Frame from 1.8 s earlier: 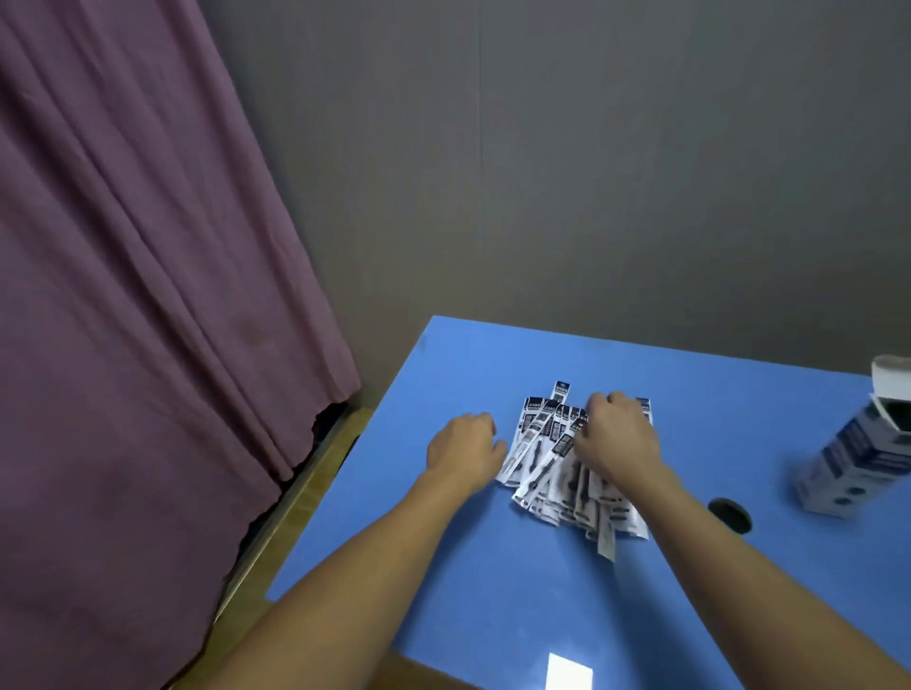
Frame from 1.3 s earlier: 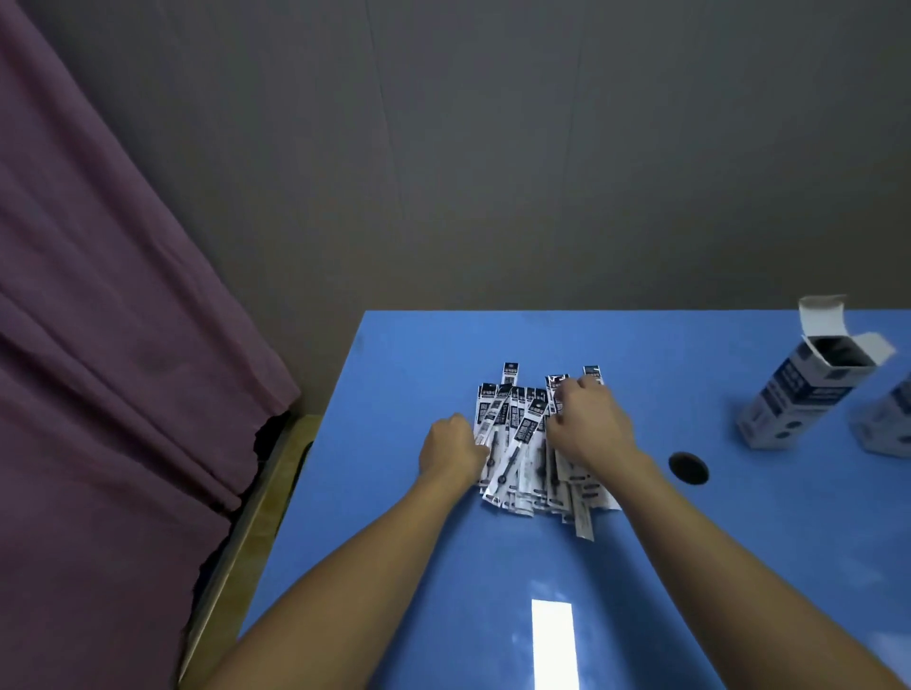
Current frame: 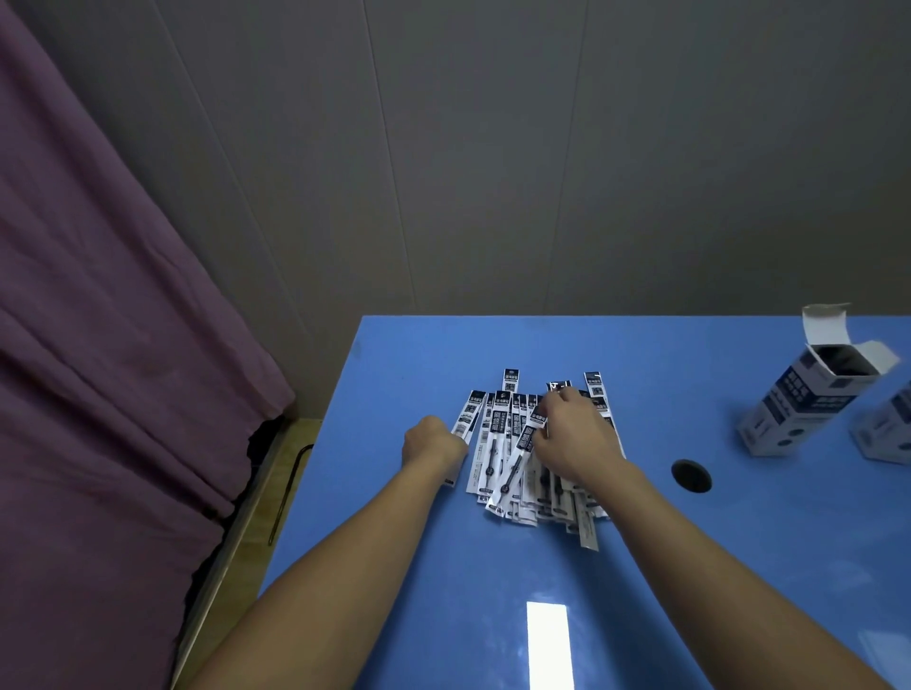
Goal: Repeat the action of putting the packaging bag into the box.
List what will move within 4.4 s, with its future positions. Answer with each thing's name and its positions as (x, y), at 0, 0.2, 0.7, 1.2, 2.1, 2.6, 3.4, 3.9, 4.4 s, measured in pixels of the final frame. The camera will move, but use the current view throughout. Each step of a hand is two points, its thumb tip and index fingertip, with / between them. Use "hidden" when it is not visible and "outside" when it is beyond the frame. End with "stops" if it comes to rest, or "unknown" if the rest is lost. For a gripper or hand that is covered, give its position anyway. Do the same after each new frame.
open white and navy carton: (807, 397) (807, 397) (807, 397) (807, 397) (807, 397) (807, 397) (806, 398) (820, 373) (829, 371)
bunch of slim black and white packets: (463, 434) (465, 434) (455, 438) (514, 394) (682, 395) (682, 371) (760, 338) (848, 301) (852, 327)
left hand: (459, 445)/(447, 445) (467, 437)/(447, 443) (431, 442)/(426, 443) (493, 416)/(495, 413) (698, 430)/(700, 425) (703, 401)/(707, 396) (827, 373)/(834, 369) outside outside
right hand: (541, 423)/(544, 404) (540, 427)/(543, 409) (541, 453)/(549, 438) (657, 502)/(666, 483) outside (826, 447)/(853, 398) (818, 420)/(815, 383) (833, 402)/(840, 363) (847, 404)/(856, 359)

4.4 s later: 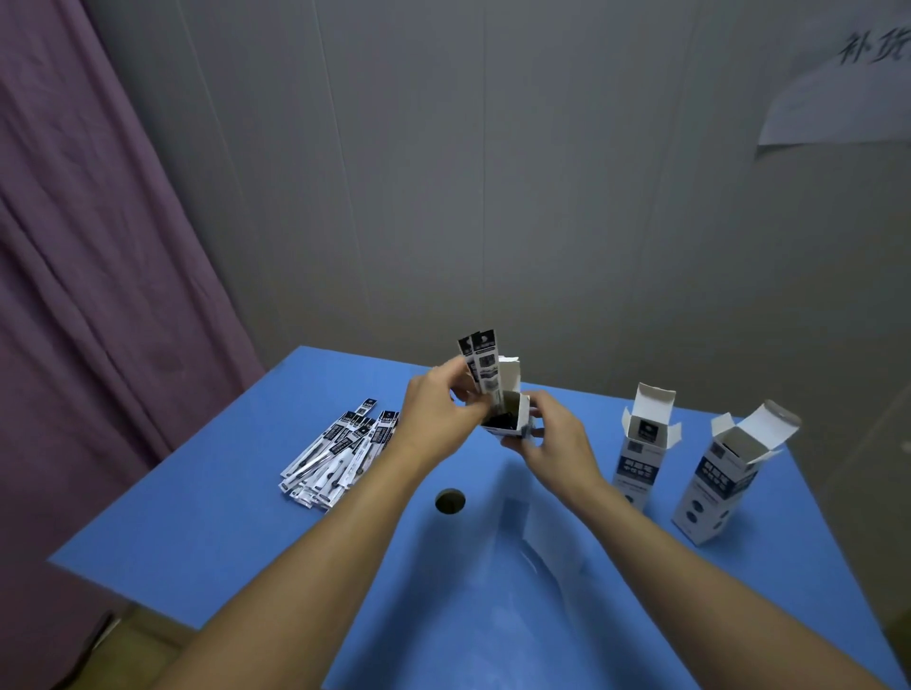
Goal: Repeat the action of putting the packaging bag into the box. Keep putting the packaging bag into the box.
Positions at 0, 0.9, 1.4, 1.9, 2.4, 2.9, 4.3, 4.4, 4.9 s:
open white and navy carton: (508, 415) (525, 440) (550, 449) stops
left hand: (491, 395)/(491, 388) (474, 416)/(488, 390) (431, 464)/(439, 443) (378, 511)/(372, 497) (270, 544)/(266, 528) (178, 524)/(185, 509) (274, 442)/(272, 441) (274, 445)/(271, 442) (286, 444)/(271, 436)
right hand: (504, 440)/(513, 405) (518, 450)/(536, 428) (561, 487)/(577, 482) (527, 512)/(526, 500) (412, 510)/(413, 489) (345, 483)/(351, 464) (355, 399)/(365, 384) (354, 396)/(363, 383) (347, 399)/(355, 384)

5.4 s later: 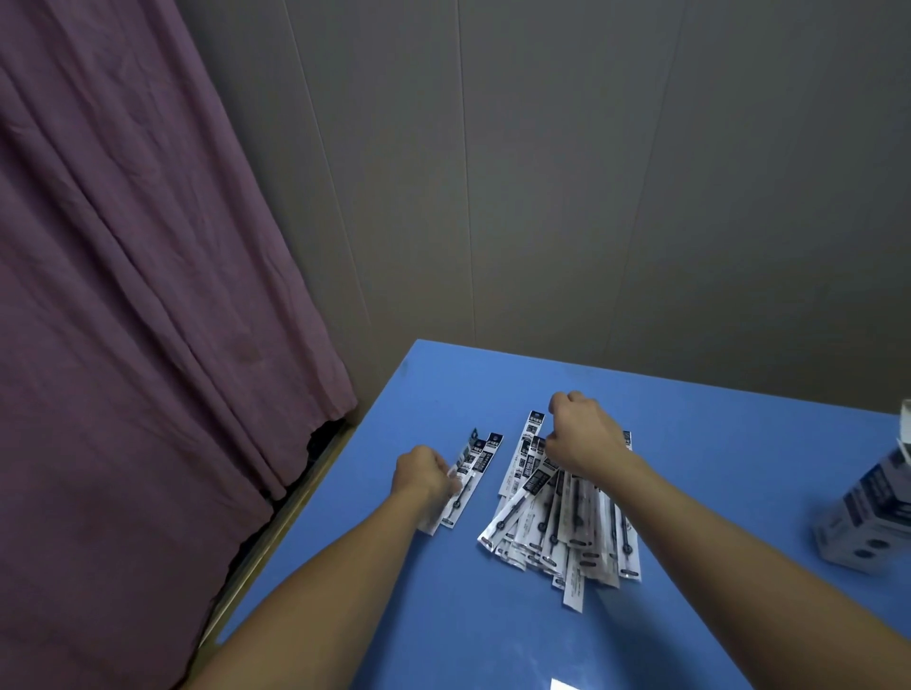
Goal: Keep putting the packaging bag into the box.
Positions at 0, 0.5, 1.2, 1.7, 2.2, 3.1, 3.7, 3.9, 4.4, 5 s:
open white and navy carton: (871, 509) (871, 509) (871, 509) (871, 509) (871, 509) (871, 509) (871, 509) (871, 509) (871, 509) (890, 497)
bunch of slim black and white packets: (455, 475) (456, 464) (456, 464) (433, 440) (506, 454) (815, 636) (796, 547) (787, 506) (795, 479) (884, 439)
left hand: (461, 488)/(444, 481) (434, 484)/(436, 486) (428, 490)/(431, 477) (410, 449)/(410, 459) (488, 455)/(486, 463) (766, 641)/(783, 664) (759, 557)/(772, 577) (761, 519)/(770, 531) (790, 488)/(791, 493) (884, 458)/(890, 451)
right hand: (556, 433)/(558, 408) (562, 437)/(560, 412) (550, 445)/(549, 424) (557, 463)/(561, 443) (648, 579)/(663, 554) outside outside outside outside (908, 535)/outside

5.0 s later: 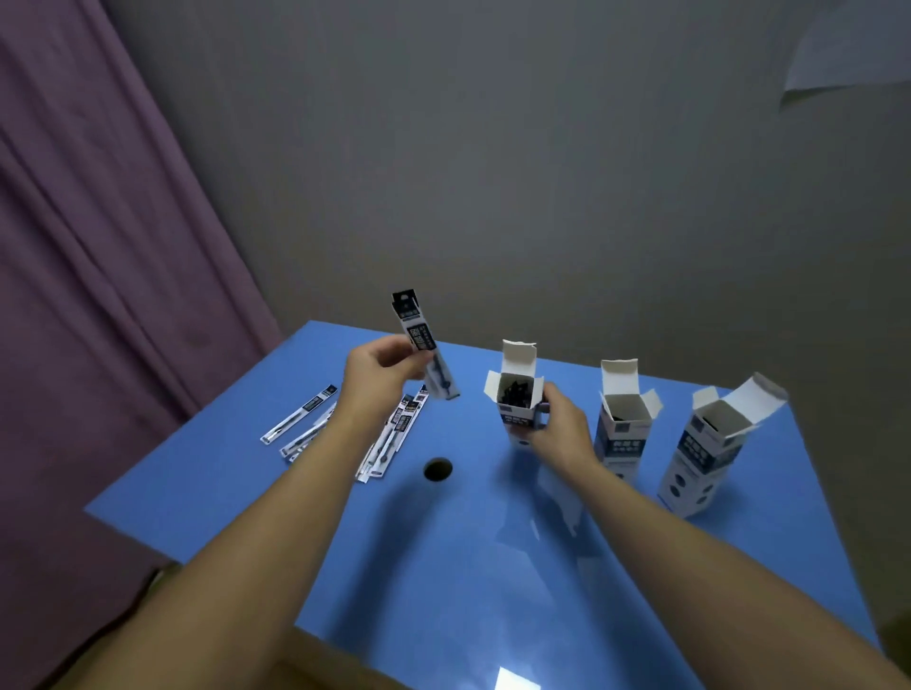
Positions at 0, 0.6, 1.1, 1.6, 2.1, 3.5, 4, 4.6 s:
open white and navy carton: (518, 407) (507, 395) (501, 393) (498, 398) (541, 429) stops
bunch of slim black and white packets: (426, 346) (480, 348) (485, 382) hidden hidden hidden hidden hidden
left hand: (428, 358)/(429, 353) (482, 362)/(485, 351) (489, 388)/(493, 376) (491, 395)/(499, 385) (427, 420)/(443, 406) (232, 524)/(234, 513) (171, 502)/(178, 497) (227, 437)/(231, 429)
right hand: (512, 429)/(524, 402) (500, 422)/(511, 389) (487, 421)/(496, 384) (486, 430)/(496, 394) (528, 437)/(552, 418) (397, 477)/(401, 459) (334, 461)/(339, 442) (348, 394)/(354, 378)

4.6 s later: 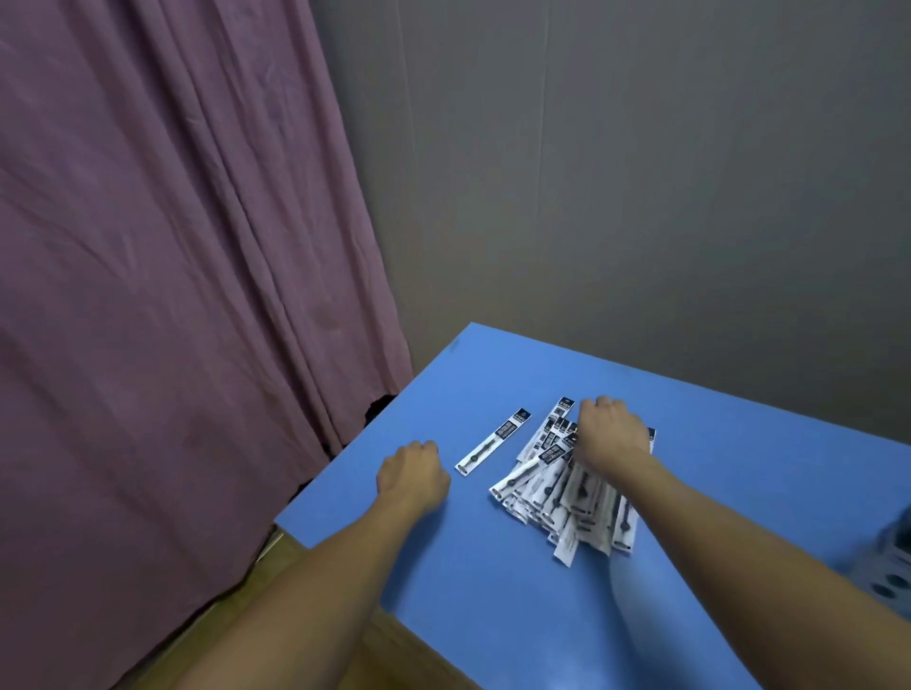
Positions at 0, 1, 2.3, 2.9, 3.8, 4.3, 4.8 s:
bunch of slim black and white packets: (530, 471) (522, 447) (539, 462) (528, 430) (623, 492) (795, 613) (816, 639)
left hand: (433, 466)/(430, 454) (527, 445)/(520, 433) (555, 460)/(534, 444) (549, 435)/(528, 433) (621, 508)/(599, 499) (750, 611)/(749, 613) (791, 633)/(777, 642)
right hand: (588, 437)/(589, 416) (610, 402)/(621, 382) (615, 411)/(622, 395) (608, 418)/(613, 404) (778, 640)/(804, 643) outside outside

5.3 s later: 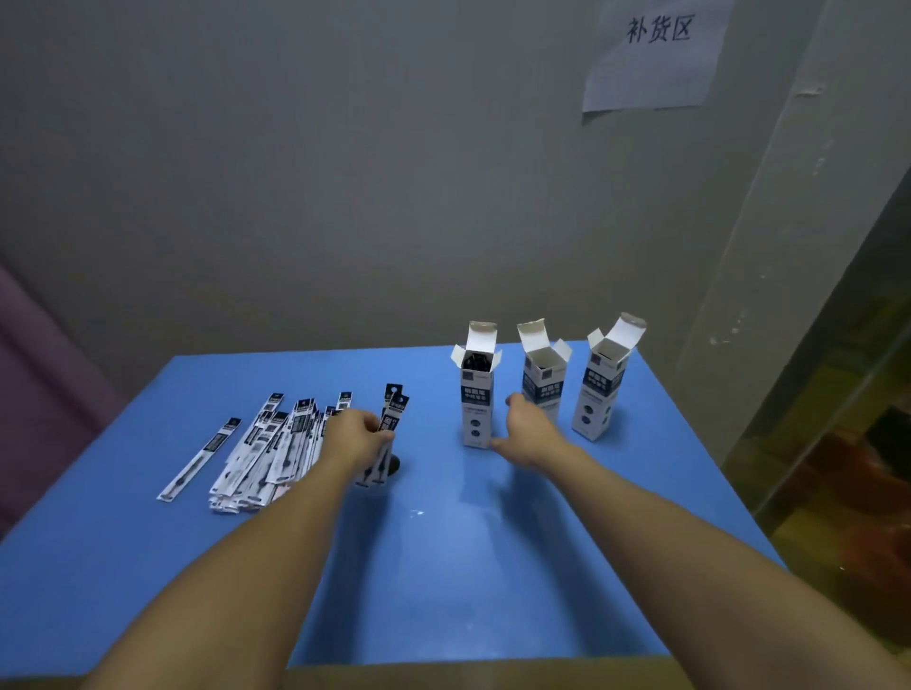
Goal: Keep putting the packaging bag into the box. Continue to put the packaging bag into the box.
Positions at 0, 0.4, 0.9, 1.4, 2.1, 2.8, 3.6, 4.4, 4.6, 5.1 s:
open white and navy carton: (477, 397) (475, 395) (450, 348) (466, 334) (467, 333) (460, 333) (453, 338) (490, 386) stops
bunch of slim black and white packets: (382, 437) (384, 415) (366, 291) (446, 277) (439, 268) (444, 290) hidden hidden hidden hidden
left hand: (387, 433)/(375, 447) (386, 413)/(380, 411) (370, 300)/(365, 287) (447, 294)/(451, 275) (443, 278)/(442, 269) (446, 295)/(445, 292) (445, 323)/(447, 300) (394, 413)/(394, 400) (378, 421)/(372, 408) (330, 478)/(318, 463)
right hand: (489, 442)/(510, 409) (464, 420)/(488, 387) (455, 372)/(454, 347) (471, 359)/(469, 334) (464, 361)/(466, 332) (456, 363)/(457, 333) (455, 369)/(447, 339) (481, 413)/(492, 395) (498, 421)/(502, 418) (471, 453)/(471, 455)

